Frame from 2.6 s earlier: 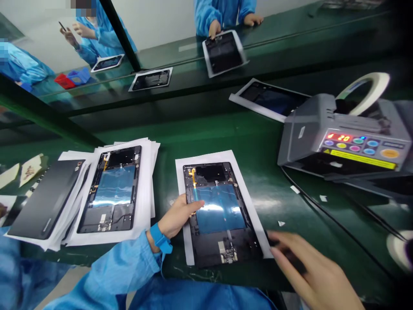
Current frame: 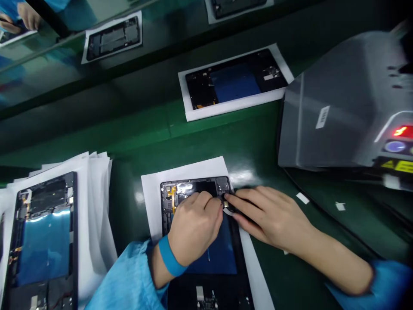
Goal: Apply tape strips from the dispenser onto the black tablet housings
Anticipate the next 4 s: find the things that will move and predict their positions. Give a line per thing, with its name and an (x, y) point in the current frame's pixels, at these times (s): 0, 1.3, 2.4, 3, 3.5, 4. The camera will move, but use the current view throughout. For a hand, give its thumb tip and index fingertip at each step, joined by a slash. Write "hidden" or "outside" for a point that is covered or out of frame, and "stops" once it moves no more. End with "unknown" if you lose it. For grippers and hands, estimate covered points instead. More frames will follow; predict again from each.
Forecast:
short white tape strip: (227, 209) (230, 213) (228, 195) (226, 195) stops
left hand: (220, 205)/(220, 208) (221, 217)/(222, 203) (219, 215)/(218, 209) (219, 214)/(219, 208) (222, 213)/(219, 201) (181, 244)/(177, 222)
right hand: (236, 211)/(228, 198) (232, 216)/(225, 203) (229, 200)/(226, 196) (226, 204)/(224, 197) outside unknown

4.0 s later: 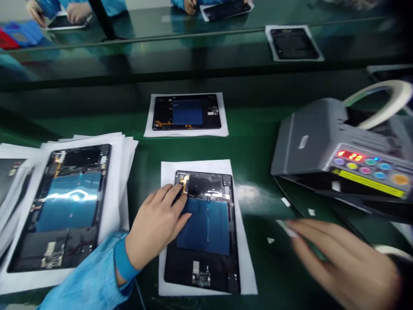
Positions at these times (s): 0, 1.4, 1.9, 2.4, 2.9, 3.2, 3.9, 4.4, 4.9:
black tablet housing with blue battery and white liner sheet: (187, 112) (187, 112) (172, 122) (184, 171) (215, 246) (210, 224) stops
short white tape strip: (336, 186) (336, 186) (336, 186) (336, 186) (336, 186) (336, 186) (288, 196) (240, 189) (234, 193)
left hand: (190, 213)/(189, 197) (187, 205)/(185, 182) (184, 204)/(181, 182) (152, 193)/(168, 182) (178, 267)/(190, 247) (167, 226)/(169, 199) (198, 220)/(201, 206) (231, 192)/(227, 197) (229, 188)/(228, 194)

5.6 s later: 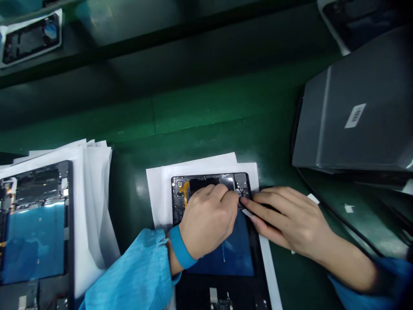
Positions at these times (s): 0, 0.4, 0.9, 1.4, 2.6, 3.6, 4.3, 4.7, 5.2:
short white tape strip: (245, 209) (245, 210) (244, 210) (244, 193) (237, 190) (237, 190) hidden hidden hidden
long white tape strip: outside outside outside outside outside hidden (187, 184) (189, 184) (183, 185)
left hand: (236, 200)/(235, 204) (235, 200)/(234, 206) (236, 200)/(234, 204) (236, 199)/(235, 204) (230, 194)/(232, 197) (189, 228)/(186, 212) (186, 220)/(185, 192) (187, 220)/(187, 192) (185, 219)/(182, 192)
right hand: (251, 212)/(243, 203) (251, 213)/(242, 204) (251, 214)/(244, 204) (249, 192)/(247, 189) (267, 217)/(259, 197) unknown

